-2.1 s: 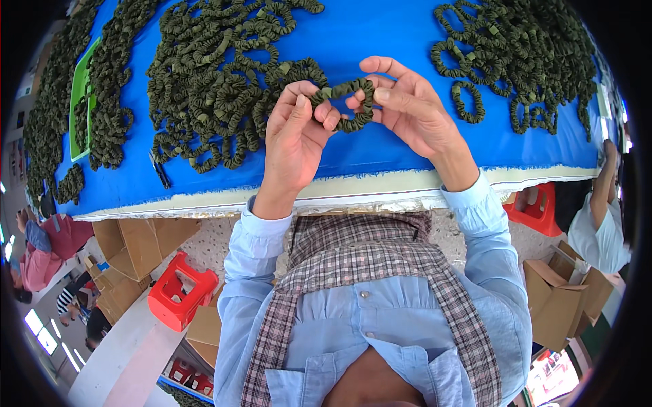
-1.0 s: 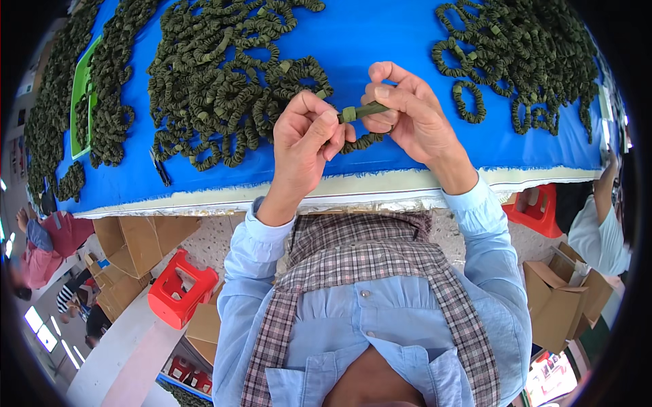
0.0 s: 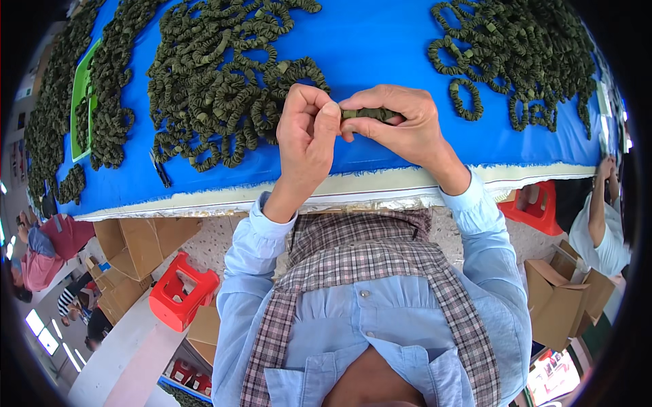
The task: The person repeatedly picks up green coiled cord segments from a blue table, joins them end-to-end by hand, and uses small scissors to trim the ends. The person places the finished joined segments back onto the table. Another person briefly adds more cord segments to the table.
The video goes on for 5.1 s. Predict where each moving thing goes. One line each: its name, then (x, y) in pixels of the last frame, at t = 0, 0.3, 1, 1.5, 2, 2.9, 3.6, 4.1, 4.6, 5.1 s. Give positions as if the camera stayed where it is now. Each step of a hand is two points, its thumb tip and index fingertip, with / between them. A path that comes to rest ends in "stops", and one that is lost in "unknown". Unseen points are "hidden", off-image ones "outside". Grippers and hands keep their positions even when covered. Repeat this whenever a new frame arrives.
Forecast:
green coiled cord loop: (365, 116) (360, 112) (366, 116) (357, 115) (364, 122) (359, 118) (364, 121) (357, 119) (356, 114) (492, 74)
left hand: (334, 106)/(332, 109) (315, 105)/(316, 110) (337, 106)/(342, 124) (319, 106)/(327, 121) (325, 110)/(331, 123) (331, 110)/(335, 112) (341, 114)/(336, 126) (315, 111)/(318, 122) (313, 101)/(318, 115) (330, 128)/(328, 112)
right hand: (348, 121)/(347, 105) (366, 113)/(370, 109) (356, 124)/(353, 102) (361, 117)/(360, 104) (358, 131)/(349, 87) (354, 122)/(353, 95) (346, 132)/(344, 111) (356, 123)/(357, 114) (360, 117)/(361, 108) (487, 69)/(488, 57)

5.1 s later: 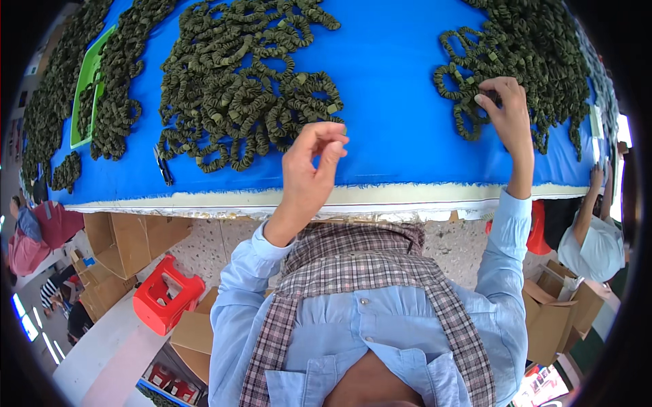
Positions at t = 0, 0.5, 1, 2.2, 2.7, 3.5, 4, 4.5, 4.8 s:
green coiled cord loop: (320, 111) (326, 113) (369, 118) (382, 135) (388, 130) (372, 133) (382, 125) (376, 130) (377, 130)
left hand: (340, 141)/(339, 126) (316, 130)/(313, 115) (345, 122)/(345, 115) (368, 122)/(363, 114) (388, 134)/(380, 107) (383, 139)/(380, 123) (374, 132)/(374, 124) (368, 131)/(371, 112) (397, 135)/(392, 113)
right hand: (485, 95)/(487, 84) (347, 110)/(341, 94) (399, 109)/(382, 110) (394, 126)/(385, 113) (421, 103)/(415, 88) (392, 132)/(393, 131) (419, 105)/(423, 110) (397, 116)/(398, 121) (398, 114)/(403, 121)

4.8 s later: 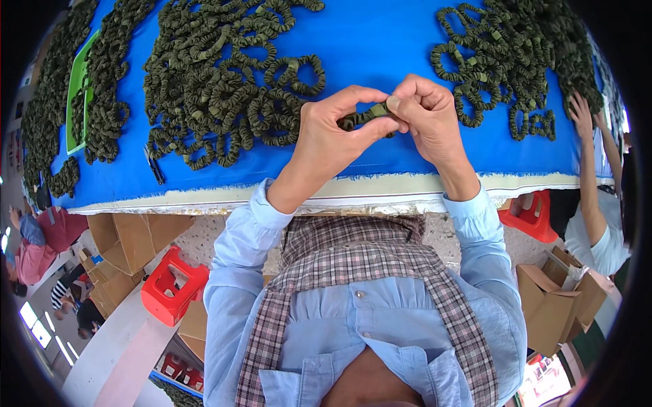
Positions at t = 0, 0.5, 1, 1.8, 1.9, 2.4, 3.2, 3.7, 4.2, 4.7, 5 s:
green coiled cord loop: (367, 118) (366, 113) (360, 123) (366, 118) (365, 112) (363, 113) (357, 123) (352, 121) (356, 124) stops
left hand: (390, 122)/(385, 98) (339, 120)/(345, 107) (372, 132)/(371, 114) (368, 124)/(362, 97) (367, 123)/(360, 95) (354, 122)/(355, 93) (369, 126)/(363, 113) (361, 124)/(362, 101) (366, 125)/(363, 119) (384, 131)/(374, 118) (369, 133)/(360, 125)
right hand: (391, 99)/(396, 107) (411, 89)/(413, 95) (387, 109)/(392, 119) (380, 109)/(376, 118) (391, 96)/(378, 103) (393, 91)/(383, 105) (401, 100)/(398, 111) (389, 105)/(385, 115) (397, 106)/(396, 119) (386, 120)/(388, 129) (390, 119)/(393, 129)

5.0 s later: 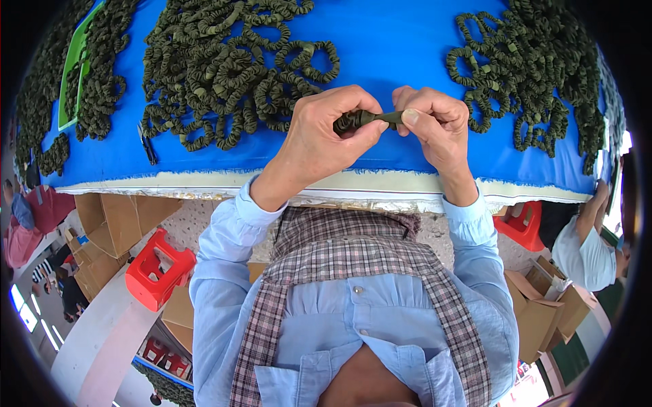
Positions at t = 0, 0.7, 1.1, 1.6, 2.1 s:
green coiled cord loop: (367, 120) (373, 118) (372, 113) (380, 99) (389, 92)
left hand: (381, 127)/(373, 118) (377, 126)/(370, 112) (382, 122)/(370, 106) (367, 104)/(361, 81) (367, 104)/(360, 75)
right hand: (405, 116)/(407, 126) (396, 111)/(397, 117) (399, 102)/(399, 108) (405, 92)/(391, 84) (404, 84)/(402, 71)

